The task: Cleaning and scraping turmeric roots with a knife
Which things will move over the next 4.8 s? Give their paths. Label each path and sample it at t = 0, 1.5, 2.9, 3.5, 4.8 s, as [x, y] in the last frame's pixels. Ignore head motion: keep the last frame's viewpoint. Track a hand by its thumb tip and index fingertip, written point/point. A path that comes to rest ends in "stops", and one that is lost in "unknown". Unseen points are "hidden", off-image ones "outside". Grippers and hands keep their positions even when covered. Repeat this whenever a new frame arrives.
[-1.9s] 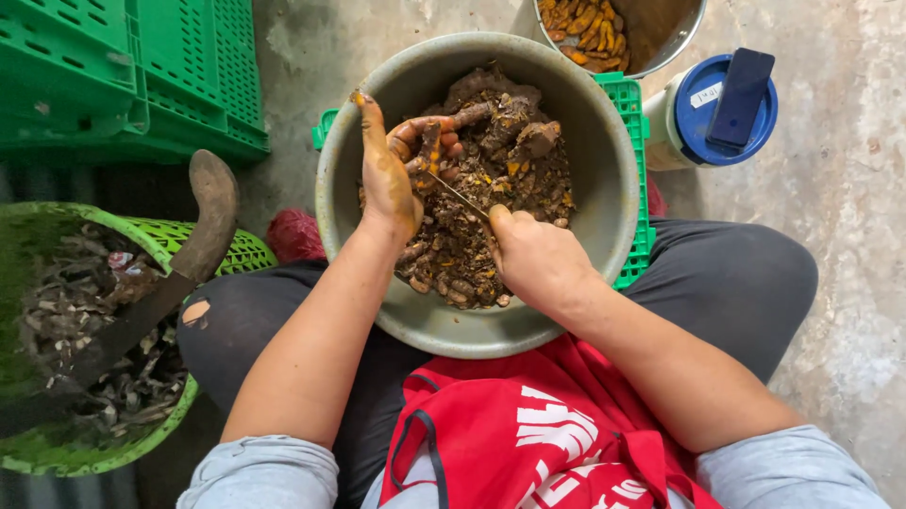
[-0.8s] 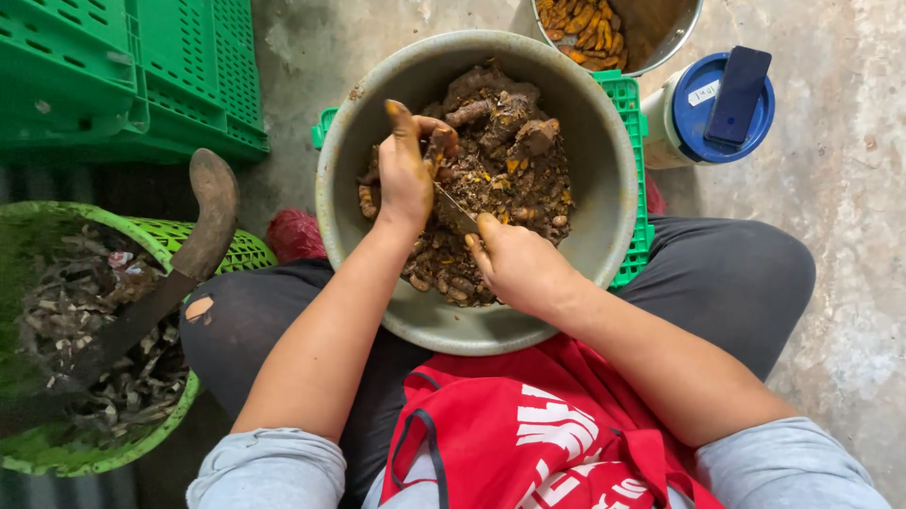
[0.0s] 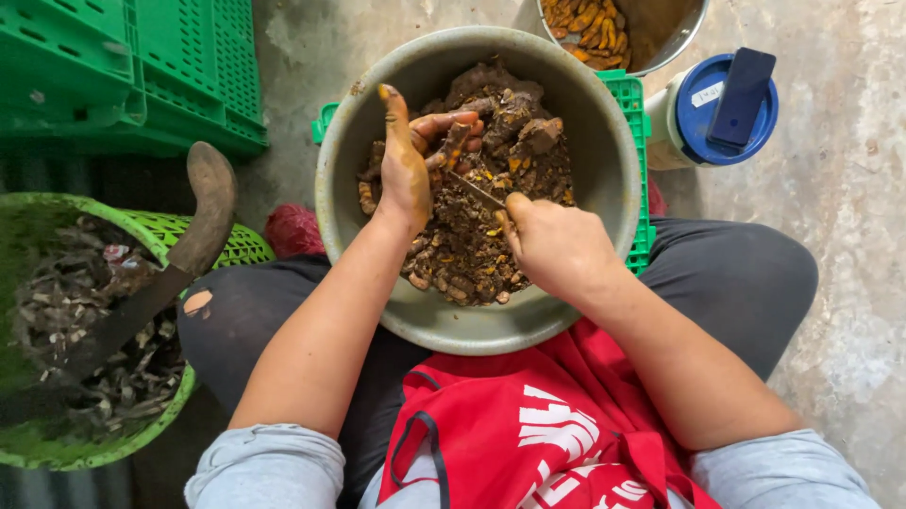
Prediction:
small knife: [484, 195] [479, 189] [476, 155] [470, 167] [471, 158]
branched turmeric root: [452, 146] [430, 135] [441, 149] [436, 151] [445, 156]
left hand: [386, 95]/[474, 117] [370, 96]/[427, 111] [403, 97]/[437, 110] [390, 94]/[434, 115] [446, 106]/[451, 137]
right hand: [504, 220]/[523, 222] [494, 214]/[505, 225] [488, 186]/[502, 191] [482, 196]/[494, 203] [484, 185]/[489, 179]

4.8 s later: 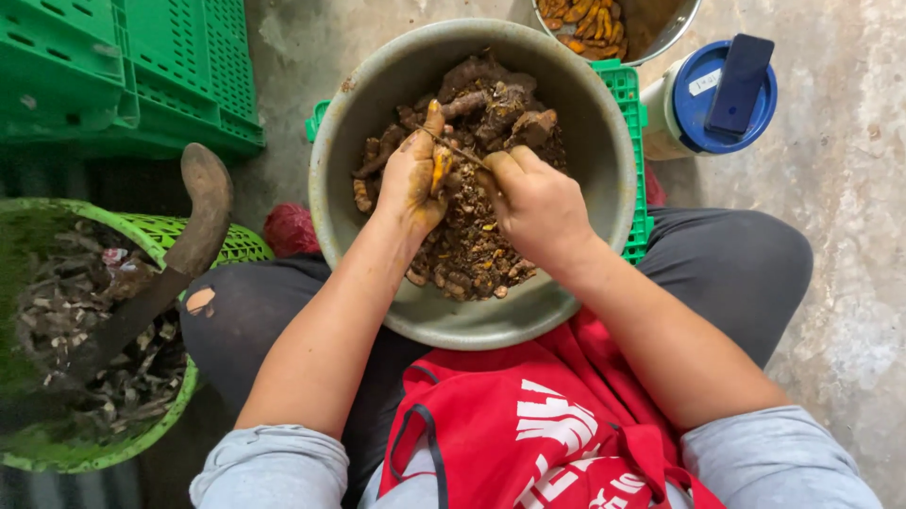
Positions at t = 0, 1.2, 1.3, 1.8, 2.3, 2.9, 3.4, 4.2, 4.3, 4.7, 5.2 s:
small knife: [464, 154] [447, 187] [440, 188] [420, 204] [461, 160] [462, 153] [445, 180] [446, 210] [454, 193] [460, 172] [451, 181]
branched turmeric root: [439, 153] [430, 164] [428, 165] [414, 159] [439, 161] [433, 155] [422, 139] [420, 136] [416, 128] [423, 138] [417, 141]
left hand: [438, 102]/[444, 133] [410, 101]/[428, 136] [406, 103]/[423, 142] [385, 105]/[408, 137] [431, 114]/[462, 129] [379, 113]/[466, 113] [343, 103]/[444, 107] [364, 89]/[452, 117] [340, 86]/[447, 105] [345, 91]/[443, 108] [341, 99]/[432, 110]
right hand: [479, 181]/[483, 174] [465, 202]/[463, 196] [464, 212]/[461, 197] [445, 230]/[444, 212] [475, 181]/[479, 170] [469, 174]/[470, 173] [466, 208]/[470, 208] [478, 242]/[480, 230] [478, 223]/[491, 218] [472, 204]/[489, 205] [467, 217]/[482, 214]

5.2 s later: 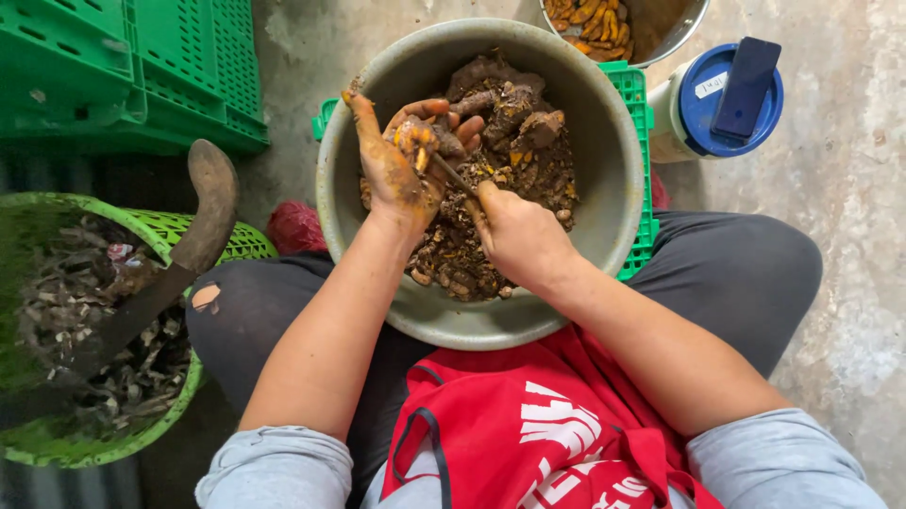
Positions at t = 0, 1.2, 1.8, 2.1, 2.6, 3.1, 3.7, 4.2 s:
small knife: [457, 180] [450, 185] [451, 190] [454, 185] [472, 158] [470, 157] [473, 162] [482, 166]
branched turmeric root: [425, 139] [422, 129] [429, 130] [429, 128] [444, 131] [450, 140] [454, 141] [459, 142]
left hand: [351, 96]/[441, 108] [349, 94]/[430, 100] [351, 83]/[435, 111] [344, 83]/[429, 106] [368, 87]/[432, 114] [372, 91]/[439, 119] [377, 88]/[443, 122] [430, 85]/[472, 114]
right hand: [473, 216]/[487, 213] [467, 209]/[485, 212] [466, 213]/[484, 212] [469, 212]/[487, 211] [487, 185]/[501, 183] [488, 181]/[498, 174] [479, 190]/[497, 197] [487, 189]/[504, 203]

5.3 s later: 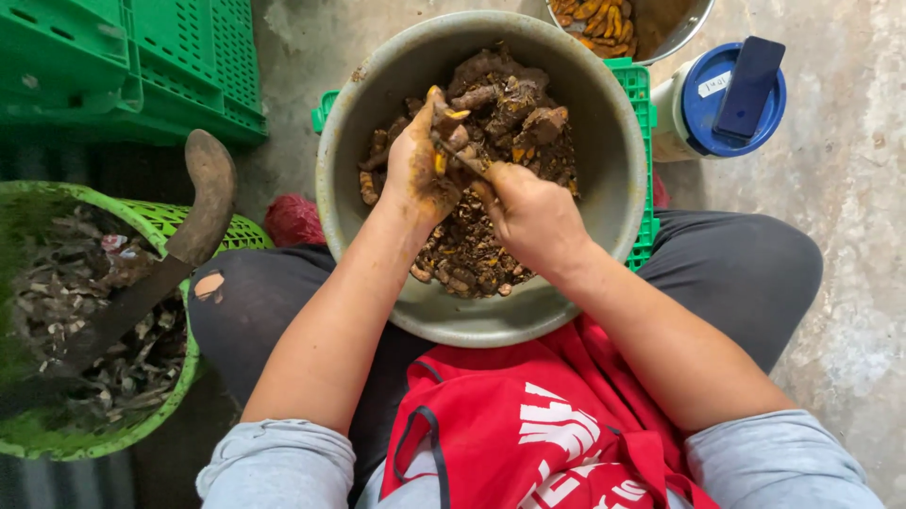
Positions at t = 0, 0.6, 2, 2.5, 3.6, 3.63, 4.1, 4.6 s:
small knife: [466, 163] [458, 197] [470, 169] [454, 194] [469, 210] [468, 209] [476, 198] [493, 177]
branched turmeric root: [444, 133] [421, 134] [428, 139] [427, 138] [464, 145] [464, 146] [471, 136] [445, 125]
left hand: [431, 91]/[447, 116] [399, 88]/[429, 118] [352, 89]/[447, 92] [350, 92]/[452, 92] [429, 116]/[499, 130] [428, 114]/[499, 134] [440, 110]/[496, 113] [387, 83]/[474, 96]
right hand: [476, 197]/[490, 193] [471, 212]/[477, 202] [478, 200]/[496, 203] [471, 212]/[489, 208] [476, 219]/[481, 245] [473, 222]/[478, 250] [480, 217]/[495, 238] [505, 202]/[530, 219]

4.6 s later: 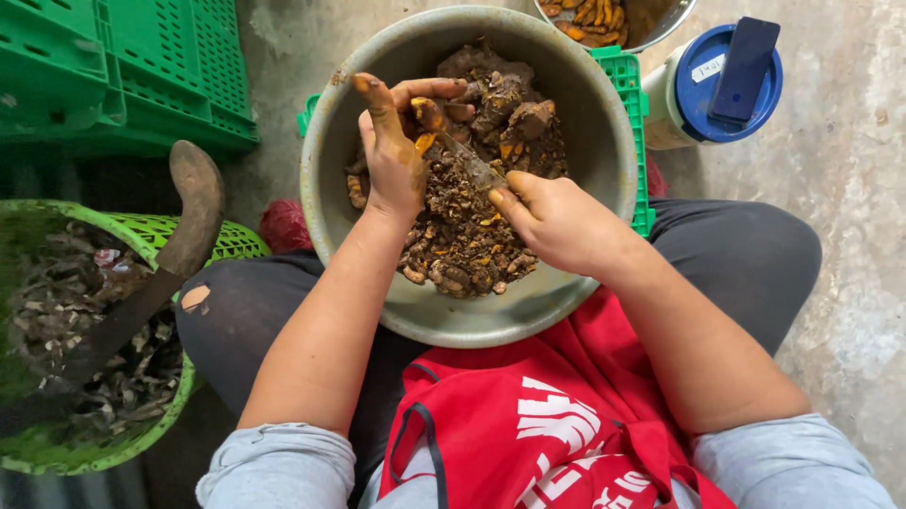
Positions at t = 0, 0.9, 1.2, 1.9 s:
small knife: [481, 173] [455, 213] [477, 178] [457, 205]
left hand: [361, 83]/[455, 91] [372, 84]/[459, 106] [334, 68]/[435, 81] [377, 96]/[453, 104]
right hand: [494, 198]/[521, 214] [470, 236]/[496, 243] [494, 208]/[521, 214] [484, 237]/[496, 226]

